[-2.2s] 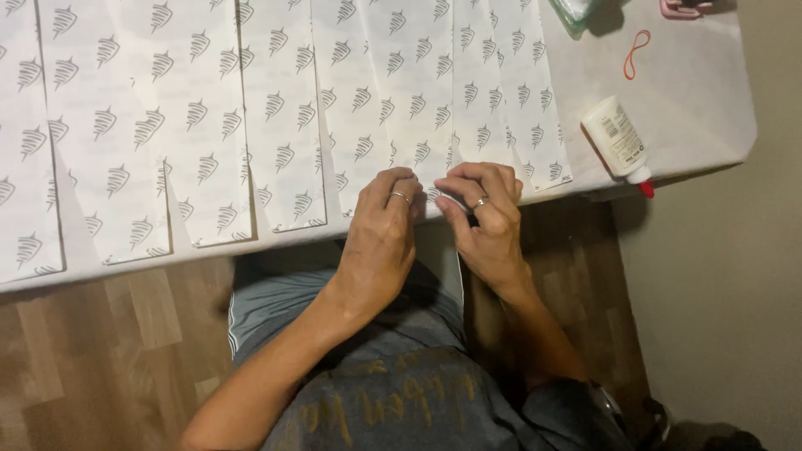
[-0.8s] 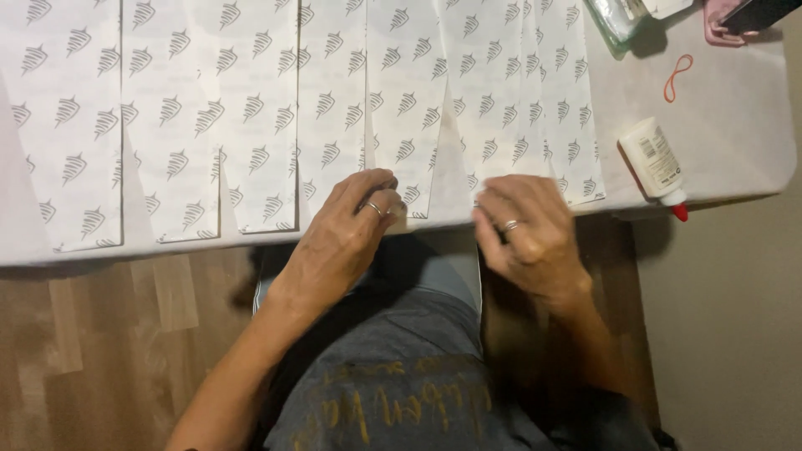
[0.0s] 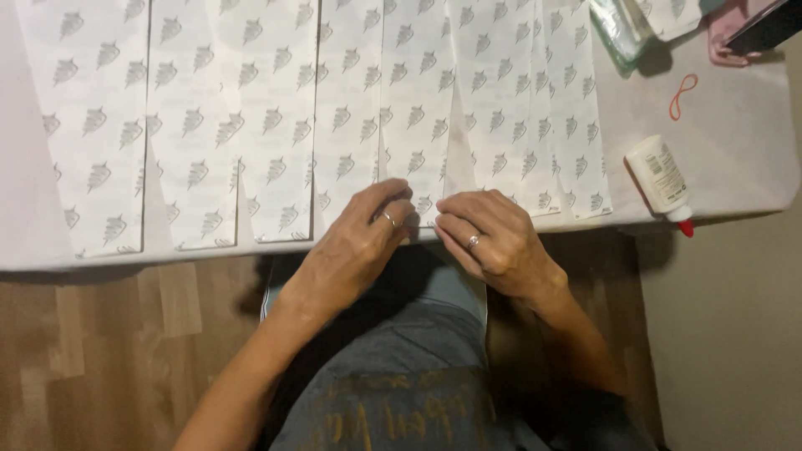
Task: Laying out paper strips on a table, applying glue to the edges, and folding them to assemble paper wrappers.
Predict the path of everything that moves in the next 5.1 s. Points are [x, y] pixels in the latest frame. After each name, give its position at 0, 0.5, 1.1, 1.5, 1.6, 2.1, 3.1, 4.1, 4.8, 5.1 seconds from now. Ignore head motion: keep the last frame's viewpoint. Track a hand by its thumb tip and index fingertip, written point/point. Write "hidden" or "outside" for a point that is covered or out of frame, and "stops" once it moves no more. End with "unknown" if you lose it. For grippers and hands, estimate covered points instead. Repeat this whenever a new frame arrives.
left hand: [406, 229]/[412, 209] [406, 223]/[406, 214] [423, 227]/[419, 223] [422, 228]/[419, 225] [423, 226]/[418, 227] [423, 224]/[416, 230] [422, 221]/[418, 209] [414, 216]/[422, 207] [418, 220]/[426, 205] [341, 227]/[355, 211]
right hand: [436, 222]/[439, 222] [438, 219]/[439, 220] [458, 228]/[457, 227] [458, 228]/[458, 228] [457, 229]/[458, 227] [454, 219]/[460, 224] [435, 214]/[456, 213] [460, 210]/[462, 206] [448, 213]/[460, 205] [419, 219]/[421, 206]

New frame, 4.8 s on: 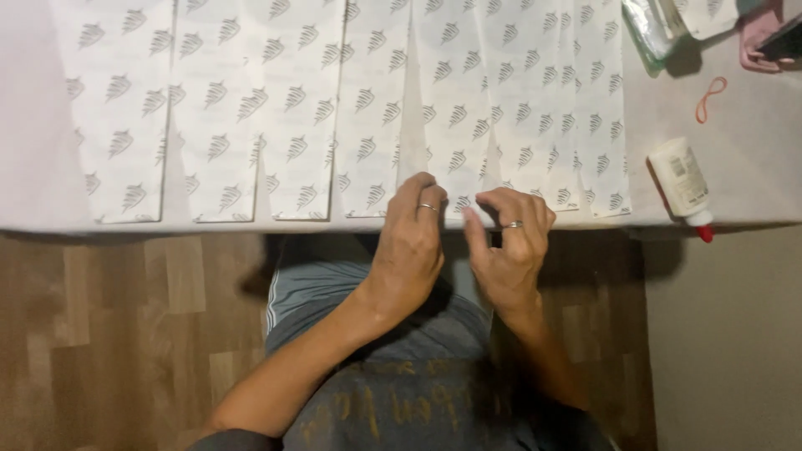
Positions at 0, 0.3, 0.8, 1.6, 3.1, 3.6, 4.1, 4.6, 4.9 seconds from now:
left hand: [437, 209]/[446, 194] [360, 211]/[377, 195] [346, 217]/[347, 197] [348, 209]/[340, 205] [362, 210]/[353, 219] [359, 215]/[360, 209] [366, 205]/[359, 195] [351, 207]/[363, 200] [377, 205]/[364, 193]
right hand: [467, 205]/[480, 197] [438, 208]/[442, 195] [379, 217]/[381, 204] [376, 215]/[378, 206] [395, 210]/[405, 220] [381, 210]/[383, 203] [402, 207]/[391, 204] [395, 205]/[391, 196] [404, 205]/[392, 198]

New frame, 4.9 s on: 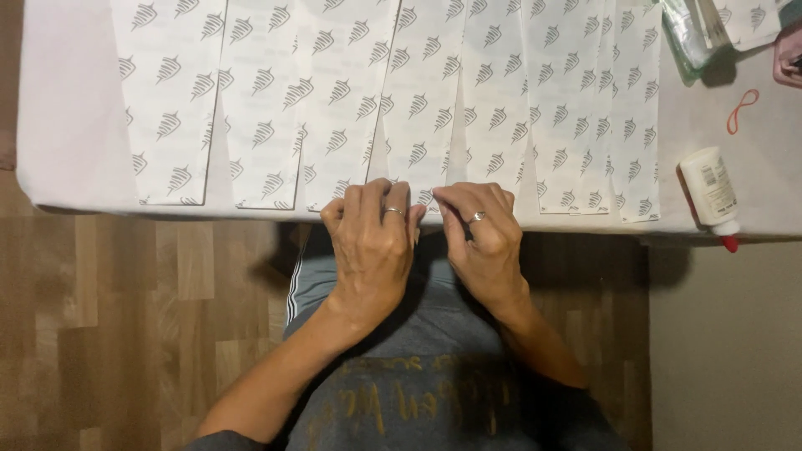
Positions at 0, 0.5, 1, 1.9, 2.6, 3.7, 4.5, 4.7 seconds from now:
left hand: [417, 198]/[406, 186] [359, 228]/[371, 216] [320, 209]/[319, 187] [320, 210]/[315, 212] [321, 212]/[317, 214] [324, 206]/[316, 198] [318, 200]/[319, 192] [317, 200]/[318, 190]
right hand: [444, 199]/[434, 192] [441, 194]/[437, 187] [344, 216]/[347, 201] [353, 214]/[358, 213] [358, 213]/[363, 216] [344, 205]/[355, 202] [339, 205]/[349, 198] [359, 207]/[352, 200]

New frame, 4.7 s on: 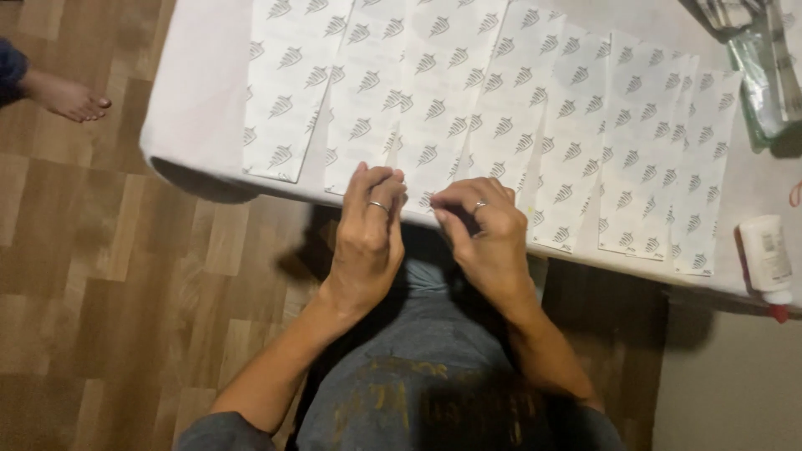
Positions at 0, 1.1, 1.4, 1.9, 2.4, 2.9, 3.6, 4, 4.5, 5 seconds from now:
left hand: [400, 197]/[404, 188] [332, 192]/[328, 186] [329, 196]/[328, 194] [335, 192]/[329, 194] [337, 185]/[331, 184] [330, 182]/[330, 172] [332, 180]/[326, 169] [343, 182]/[328, 163] [273, 175]/[251, 151] [254, 169]/[246, 140]
right hand: [435, 210]/[432, 203] [365, 195]/[367, 194] [365, 200]/[368, 203] [366, 194]/[376, 202] [366, 193]/[379, 202] [366, 195]/[360, 188] [354, 191]/[358, 181] [368, 196]/[363, 183] [358, 183]/[349, 176] [284, 178]/[290, 166]

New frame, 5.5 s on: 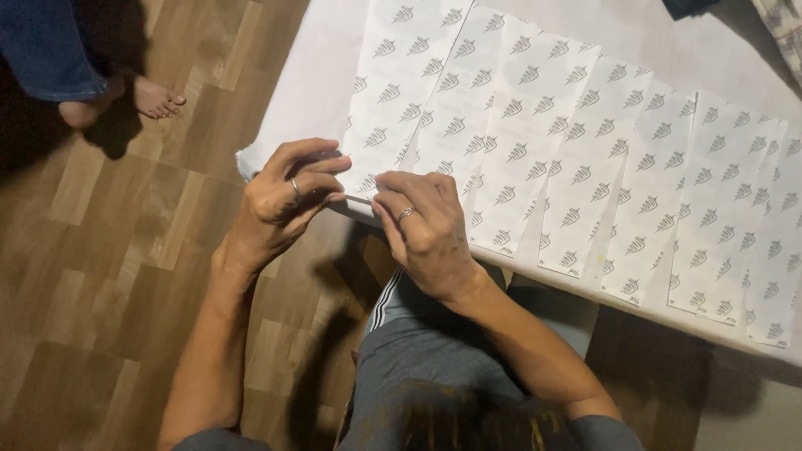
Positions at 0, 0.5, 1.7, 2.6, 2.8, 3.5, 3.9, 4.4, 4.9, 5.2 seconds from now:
patterned paper wrapper: [392, 93] [393, 97] [391, 99] [392, 100] [392, 100] [391, 99] [404, 103] [420, 102] stops
left hand: [342, 189]/[340, 190] [342, 193]/[339, 196] [350, 187]/[334, 192] [369, 194]/[332, 163] [341, 185]/[317, 159] [352, 182]/[314, 158] [335, 178]/[311, 158] [336, 185]/[341, 155] [549, 241]/[551, 250] [685, 313]/[670, 316]
right hand: [371, 201]/[376, 198] [371, 204]/[377, 208] [376, 200]/[385, 210] [379, 198]/[379, 196] [373, 196]/[378, 195] [379, 196]/[375, 190] [366, 235]/[350, 215] [451, 265]/[447, 255] [799, 360]/outside [800, 352]/[796, 366]

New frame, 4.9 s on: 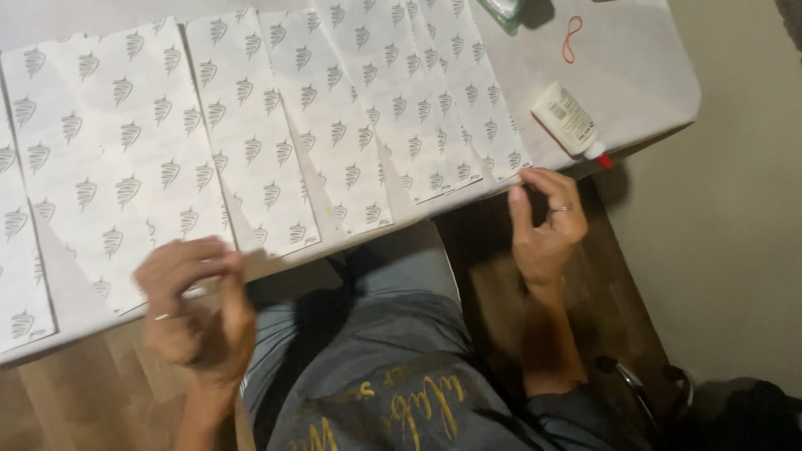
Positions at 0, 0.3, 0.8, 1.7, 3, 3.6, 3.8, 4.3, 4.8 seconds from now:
patterned paper wrapper: [15, 219] [15, 219] [15, 219] [26, 148] hidden hidden hidden hidden hidden
patterned paper wrapper: [65, 182] [65, 182] [65, 182] [124, 163] hidden hidden hidden hidden hidden
patterned paper wrapper: [148, 163] [148, 163] [148, 163] [186, 151] hidden hidden hidden hidden hidden
patterned paper wrapper: [391, 94] [391, 94] [391, 94] [366, 92] [247, 132] [248, 136] [250, 135] [143, 150] [165, 147]
patterned paper wrapper: [477, 81] [477, 81] [467, 74] [432, 87] hidden hidden hidden hidden hidden
left hand: [232, 249]/[223, 264] [382, 228]/[375, 239] [98, 177]/[91, 206] [112, 145]/outside [191, 161]/[151, 115] [229, 149]/[175, 123] [218, 155]/[177, 121] [190, 137]/[187, 104] [210, 147]/[183, 124]
right hand: [519, 185]/[524, 172] [538, 168]/[542, 181] [472, 127]/[511, 91] [385, 121]/[459, 50] [303, 106]/[295, 89] [247, 143]/[265, 107] [253, 168]/[256, 87] [265, 123]/[268, 126] [302, 130]/[306, 139]

